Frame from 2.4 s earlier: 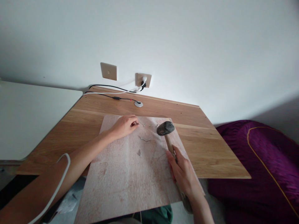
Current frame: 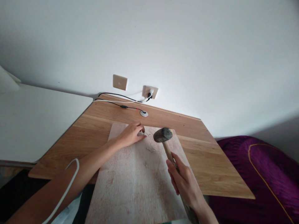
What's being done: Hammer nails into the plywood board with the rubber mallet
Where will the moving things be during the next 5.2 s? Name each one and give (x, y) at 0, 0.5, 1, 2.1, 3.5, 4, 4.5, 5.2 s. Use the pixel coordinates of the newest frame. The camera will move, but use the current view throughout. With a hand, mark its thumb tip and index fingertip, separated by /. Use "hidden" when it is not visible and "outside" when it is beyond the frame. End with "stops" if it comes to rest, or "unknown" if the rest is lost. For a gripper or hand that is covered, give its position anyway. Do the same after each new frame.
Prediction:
rubber mallet with wooden handle: (170, 157) (169, 159) (161, 152) (159, 150) (162, 151) (168, 159) (157, 151) (166, 160)
left hand: (145, 136)/(143, 133) (143, 134)/(142, 136) (145, 139)/(146, 130) (141, 125)/(145, 126) (145, 138)/(144, 131) (144, 134)/(144, 136) (144, 138)/(146, 129) (143, 135)/(145, 134)
right hand: (167, 160)/(164, 156) (166, 161)/(163, 157) (157, 151)/(155, 148) (155, 150)/(153, 149) (158, 152)/(156, 150) (164, 162)/(162, 159) (154, 151)/(152, 149) (163, 163)/(162, 159)

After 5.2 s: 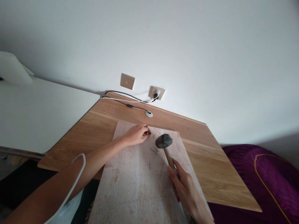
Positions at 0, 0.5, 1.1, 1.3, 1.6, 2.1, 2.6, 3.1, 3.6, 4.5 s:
rubber mallet with wooden handle: (171, 162) (165, 155) (175, 162) stops
small steel nail: (153, 150) (153, 150) (153, 150) (153, 150) (153, 150) (143, 131) (142, 131) (144, 131) (145, 133) (145, 133)
left hand: (147, 135)/(150, 134) (147, 138)/(153, 129) (152, 146)/(153, 142) (150, 151)/(152, 148) (150, 148)/(151, 149) (141, 131)/(142, 131) (141, 132)/(142, 133) (144, 133)/(146, 134) (145, 135)/(145, 135) (145, 134)/(143, 134)
right hand: (168, 165)/(166, 161) (162, 156)/(160, 152) (172, 164)/(170, 161) stops

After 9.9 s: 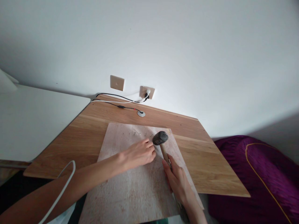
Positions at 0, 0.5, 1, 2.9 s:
small steel nail: (152, 153) (131, 130) stops
left hand: (152, 154)/(150, 155) (131, 133)/(133, 133) (129, 132)/(130, 133) (130, 136)/(132, 130)

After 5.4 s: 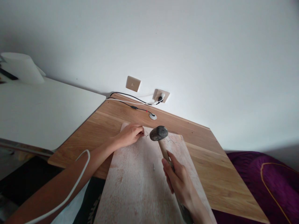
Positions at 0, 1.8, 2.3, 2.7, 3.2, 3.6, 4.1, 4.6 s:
rubber mallet with wooden handle: (166, 158) hidden (170, 166) (171, 166) (170, 165) (170, 166) (162, 158) (160, 159)
small steel nail: (153, 167) (157, 172) (148, 151) (138, 131) stops
left hand: (142, 134)/(143, 136) (151, 176)/(151, 179) (144, 152)/(147, 155) (136, 133)/(140, 133) (138, 134)/(140, 135) (138, 134)/(137, 134) (135, 135)/(138, 134) (138, 134)/(136, 134)

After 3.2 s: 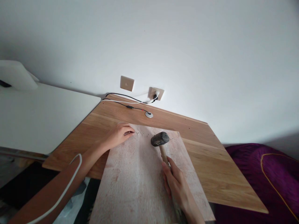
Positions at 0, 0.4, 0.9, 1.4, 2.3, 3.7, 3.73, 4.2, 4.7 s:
rubber mallet with wooden handle: (166, 162) (166, 163) (158, 155) (156, 156) (150, 151) (155, 160) (155, 160) (146, 149) (173, 171)
left hand: (133, 133)/(135, 134) (134, 133)/(132, 134) (131, 134)/(133, 133) (133, 133)/(131, 133) (134, 136)/(134, 130) (133, 133)/(131, 135) (133, 132)/(131, 135) (133, 139)/(135, 127) (134, 134)/(133, 133)
right hand: (162, 161)/(159, 161) (161, 162)/(159, 161) (151, 154)/(150, 152) (149, 157)/(149, 152) (143, 150)/(142, 147) (151, 164)/(151, 157) (151, 164)/(150, 158) (141, 150)/(139, 147) (169, 173)/(166, 168)

